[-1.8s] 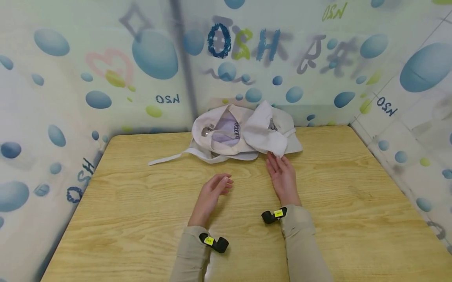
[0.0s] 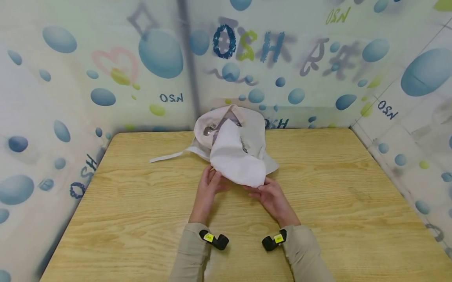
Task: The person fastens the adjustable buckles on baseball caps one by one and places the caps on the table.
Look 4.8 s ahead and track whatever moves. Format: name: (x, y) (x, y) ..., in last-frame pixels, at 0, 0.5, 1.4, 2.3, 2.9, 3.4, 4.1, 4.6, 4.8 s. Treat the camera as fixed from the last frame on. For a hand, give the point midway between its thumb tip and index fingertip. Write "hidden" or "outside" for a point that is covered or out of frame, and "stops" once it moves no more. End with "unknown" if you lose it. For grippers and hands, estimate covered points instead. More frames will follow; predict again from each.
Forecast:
white baseball cap with black lettering: (239, 157) (233, 160) (234, 160) (242, 173) (251, 177) (249, 174) (247, 157) (239, 165) (240, 161)
left hand: (214, 167) (207, 168) (208, 168) (217, 172) (224, 177) (225, 176) (217, 172) unknown
right hand: (250, 183) (243, 191) (263, 178) (271, 165) (264, 161) (260, 156) (255, 159) (252, 166) (257, 164)

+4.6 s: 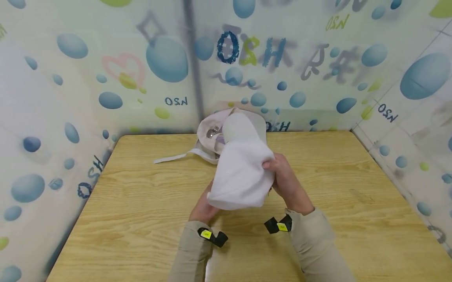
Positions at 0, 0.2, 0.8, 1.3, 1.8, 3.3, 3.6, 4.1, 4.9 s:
white baseball cap with black lettering: (242, 164) (243, 161) (257, 162) (261, 161) (262, 161) (254, 165) (251, 165) (253, 163) (249, 157)
right hand: (255, 165) (260, 163) (278, 163) (282, 165) (284, 164) (268, 177) (264, 179) stops

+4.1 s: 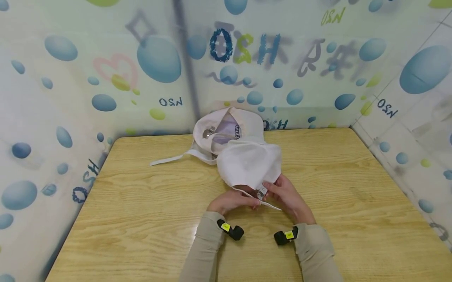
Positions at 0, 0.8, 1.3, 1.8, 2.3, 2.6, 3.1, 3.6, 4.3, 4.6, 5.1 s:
white baseball cap with black lettering: (249, 164) (244, 157) (243, 154) (245, 152) (245, 148) (245, 148) (244, 148) (243, 151) (242, 161) stops
left hand: (256, 203) (248, 194) (239, 186) (241, 186) (236, 182) (230, 179) (226, 178) (237, 180) (241, 189) stops
right hand: (260, 180) (258, 181) (255, 176) (250, 178) (258, 178) (258, 176) (256, 176) (254, 177) (252, 183) stops

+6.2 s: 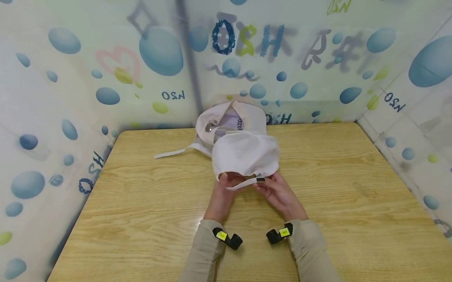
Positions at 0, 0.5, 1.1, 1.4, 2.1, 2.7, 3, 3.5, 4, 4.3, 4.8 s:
white baseball cap with black lettering: (246, 155) (246, 153) (257, 146) (259, 145) (253, 147) (253, 149) (252, 151) (254, 150) (256, 147) (255, 147) (252, 150)
left hand: (232, 174) (235, 171) (258, 176) (264, 180) (256, 179) stops
right hand: (258, 175) (261, 178) (275, 169) (275, 168) (267, 173) (266, 172) (264, 174) (267, 172) (268, 172) (266, 172) (263, 174)

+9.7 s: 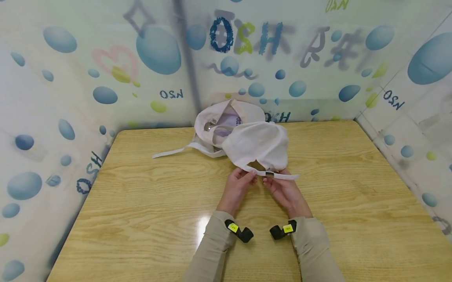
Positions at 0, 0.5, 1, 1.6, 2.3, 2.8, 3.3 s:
right hand: (267, 171) (265, 172) (262, 172) (258, 175) (258, 173) (260, 172) (268, 165)

